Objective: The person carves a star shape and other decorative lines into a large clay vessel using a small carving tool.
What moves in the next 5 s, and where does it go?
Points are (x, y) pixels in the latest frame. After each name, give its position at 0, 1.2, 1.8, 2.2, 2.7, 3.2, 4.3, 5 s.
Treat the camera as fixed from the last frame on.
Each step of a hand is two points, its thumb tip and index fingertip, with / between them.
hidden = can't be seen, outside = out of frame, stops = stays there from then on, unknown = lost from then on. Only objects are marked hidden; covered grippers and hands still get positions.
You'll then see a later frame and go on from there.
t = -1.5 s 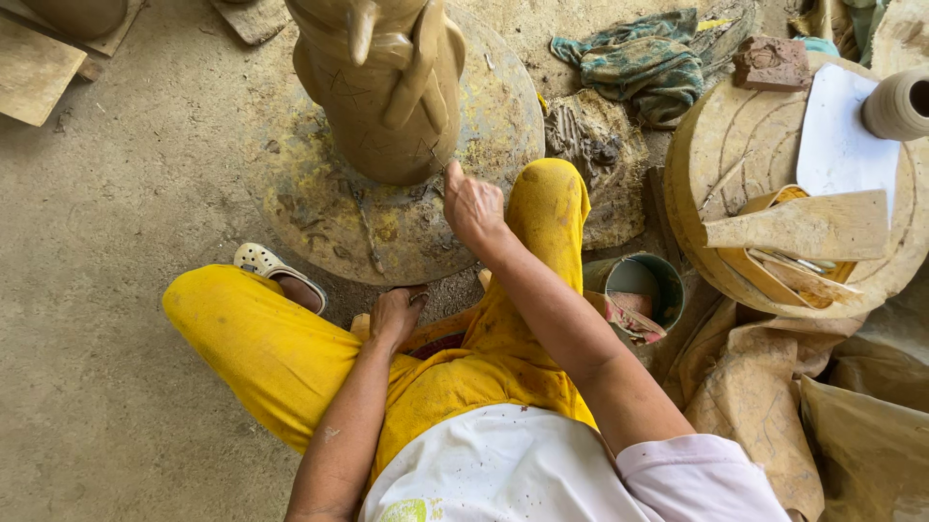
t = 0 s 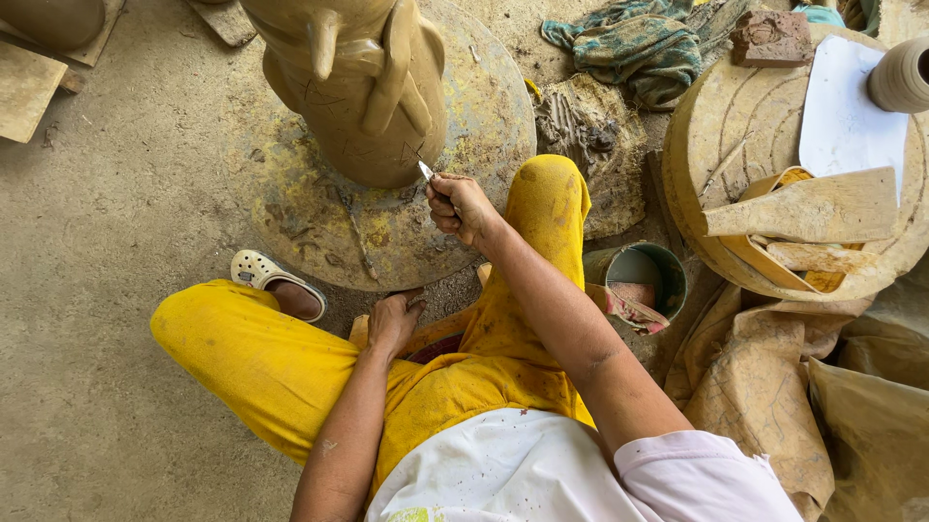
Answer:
left hand: (422, 307)/(418, 295) (374, 174)/(317, 129) (382, 175)/(322, 134) (383, 176)/(323, 136) (394, 177)/(316, 141) (403, 171)/(317, 148) (327, 202)/(286, 209) (367, 194)/(292, 167)
right hand: (436, 179)/(435, 193) (428, 173)/(424, 182) (423, 171)/(421, 178) (419, 170)/(417, 179) (420, 168)/(415, 177) (417, 175)/(413, 183) (427, 183)/(426, 196) (426, 180)/(426, 192)

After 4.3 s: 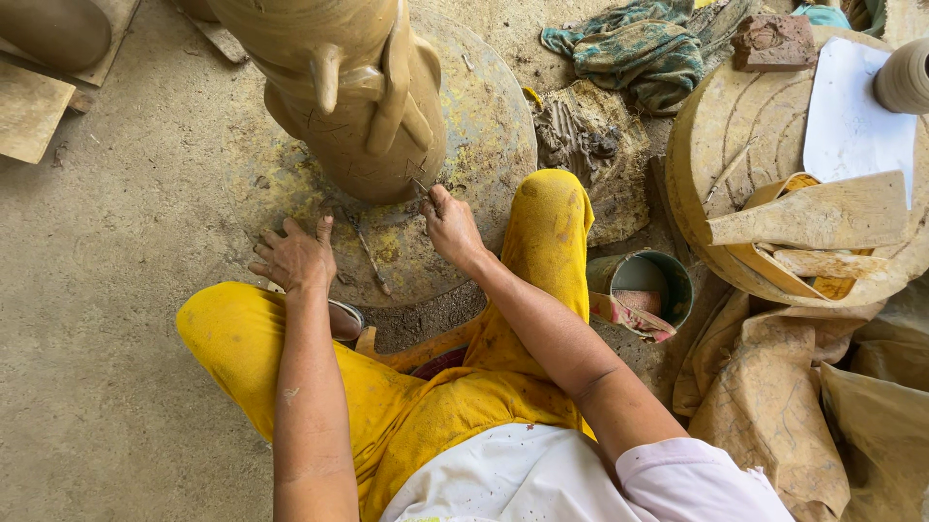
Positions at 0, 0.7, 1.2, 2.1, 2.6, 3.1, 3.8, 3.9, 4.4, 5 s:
left hand: (329, 217)/(288, 224) (370, 211)/(293, 184) (385, 194)/(327, 166) (383, 195)/(324, 167) (384, 196)/(324, 168) (392, 192)/(321, 168) (387, 195)/(308, 165) (388, 196)/(310, 166) stops
right hand: (430, 198)/(430, 211) (429, 195)/(429, 206) (431, 190)/(430, 206) (415, 191)/(416, 201) (411, 191)/(413, 198) (418, 198)/(416, 208) (424, 203)/(433, 210) (424, 203)/(434, 208) stops

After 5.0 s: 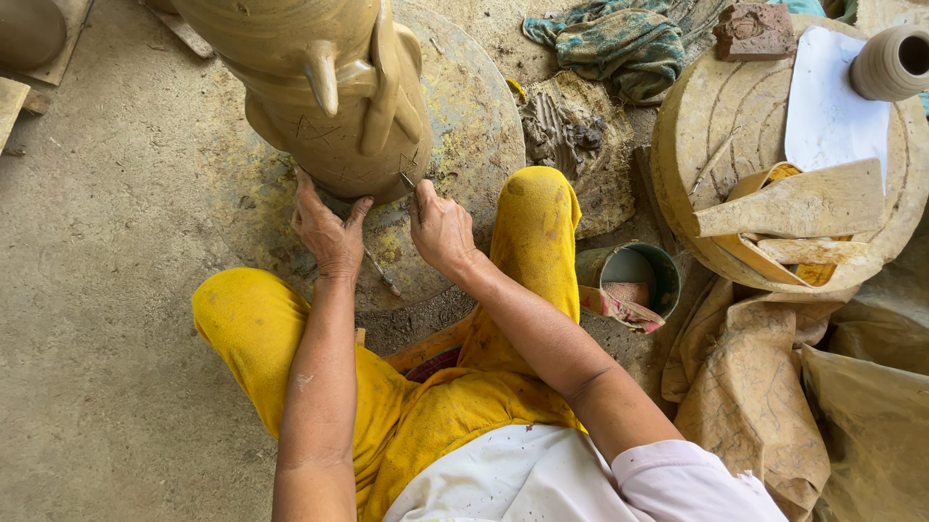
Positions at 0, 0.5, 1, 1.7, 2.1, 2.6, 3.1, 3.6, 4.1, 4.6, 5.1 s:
right hand: (413, 198)/(424, 201) (412, 195)/(422, 203) (413, 192)/(423, 200) (408, 188)/(417, 198) (403, 190)/(415, 195) (409, 197)/(417, 201) (417, 196)/(412, 211) (418, 192)/(413, 208) (417, 190)/(413, 206) (409, 187)/(409, 202) (406, 184)/(403, 198)

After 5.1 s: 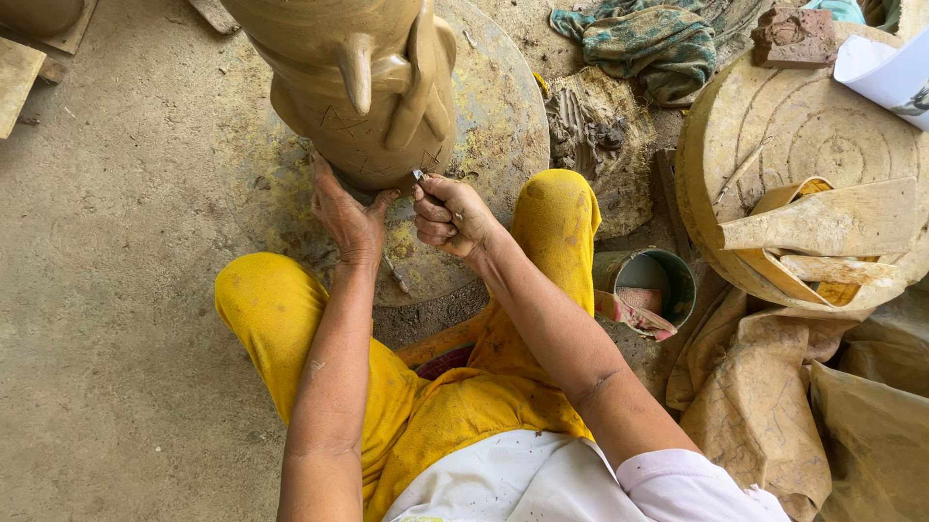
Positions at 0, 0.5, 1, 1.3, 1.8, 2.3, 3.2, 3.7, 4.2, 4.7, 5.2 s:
left hand: (399, 192)/(322, 152) (394, 191)/(319, 154) (398, 187)/(293, 117) (397, 184)/(302, 116) (401, 184)/(306, 119) stops
right hand: (426, 178)/(422, 193) (419, 175)/(416, 190) (431, 193)/(413, 198) (418, 182)/(419, 195) (412, 177)/(412, 192) (413, 179)/(408, 196) (437, 189)/(438, 209) (435, 186)/(436, 206) stops

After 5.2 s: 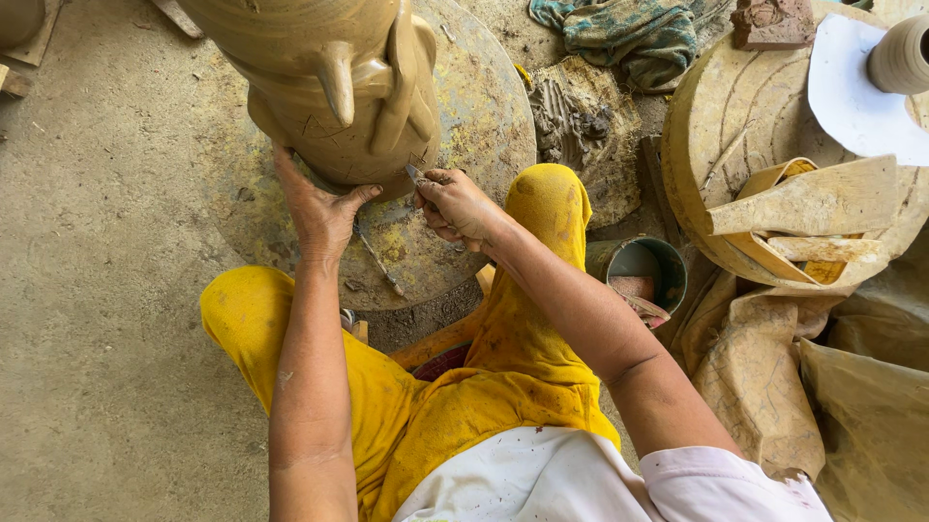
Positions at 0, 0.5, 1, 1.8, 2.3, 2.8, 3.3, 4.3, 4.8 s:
small metal carving knife: (415, 175) (409, 173) (401, 175) (445, 183) (436, 162) (434, 162) (435, 162) (425, 157) (422, 159)
right hand: (417, 185)/(420, 202) (411, 180)/(418, 195) (398, 178)/(401, 198) (447, 178)/(449, 198) (442, 167)/(446, 186) (442, 167)/(444, 186) (442, 167)/(444, 187) (426, 164)/(431, 180) (421, 162)/(426, 178)

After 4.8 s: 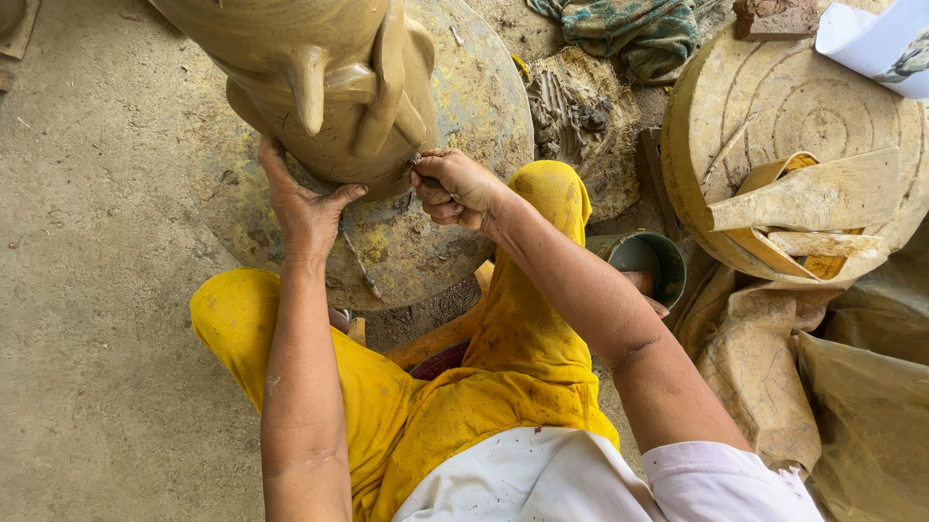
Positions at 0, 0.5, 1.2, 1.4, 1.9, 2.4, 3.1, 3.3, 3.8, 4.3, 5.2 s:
small metal carving knife: (417, 161) (412, 163) (426, 173) (433, 174) (414, 172) (415, 170) (414, 168) (413, 166) (411, 161) (409, 161) (426, 186)
right hand: (415, 164)/(420, 181) (411, 163)/(415, 180) (431, 182)/(430, 200) (437, 183)/(448, 195) (426, 187)/(438, 190) (428, 187)/(439, 190) (427, 184)/(438, 192) (427, 185)/(436, 189) (427, 179)/(432, 180) (424, 171)/(427, 177) (432, 199)/(446, 207)

